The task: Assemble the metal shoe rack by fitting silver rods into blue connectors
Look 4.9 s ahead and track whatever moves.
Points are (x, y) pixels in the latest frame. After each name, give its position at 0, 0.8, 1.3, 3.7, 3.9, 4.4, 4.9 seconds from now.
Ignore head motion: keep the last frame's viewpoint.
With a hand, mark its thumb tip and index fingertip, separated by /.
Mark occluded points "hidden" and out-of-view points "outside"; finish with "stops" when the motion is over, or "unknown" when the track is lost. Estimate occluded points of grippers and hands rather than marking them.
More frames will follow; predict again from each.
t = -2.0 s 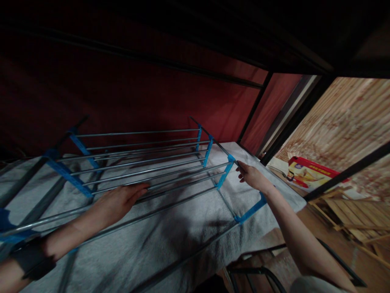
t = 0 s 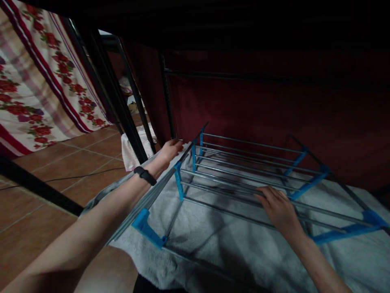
silver metal rod: (245, 198) (246, 191) (246, 190) (246, 188) (255, 189) (252, 192) (252, 192)

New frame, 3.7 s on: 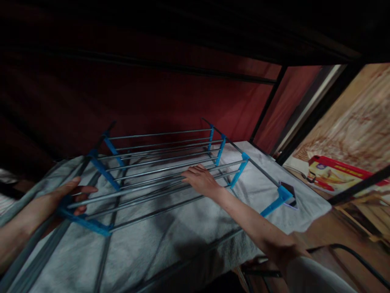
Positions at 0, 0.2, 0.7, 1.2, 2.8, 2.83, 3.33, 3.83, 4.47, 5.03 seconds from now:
silver metal rod: (175, 180) (183, 177) (181, 180) (182, 180) (173, 179) (173, 179) (173, 177) (178, 177) (184, 177) (183, 178)
left hand: (86, 178)/(90, 183) (93, 179)/(100, 188) (90, 177)/(106, 187) (91, 177)/(104, 189) unknown

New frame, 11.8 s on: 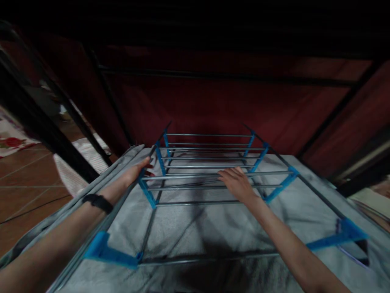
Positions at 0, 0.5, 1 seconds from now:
metal shoe rack with blue connectors: (211, 189) (209, 182) (211, 179)
left hand: (150, 157)/(153, 168) (234, 164)/(231, 163) (266, 178)/(267, 182)

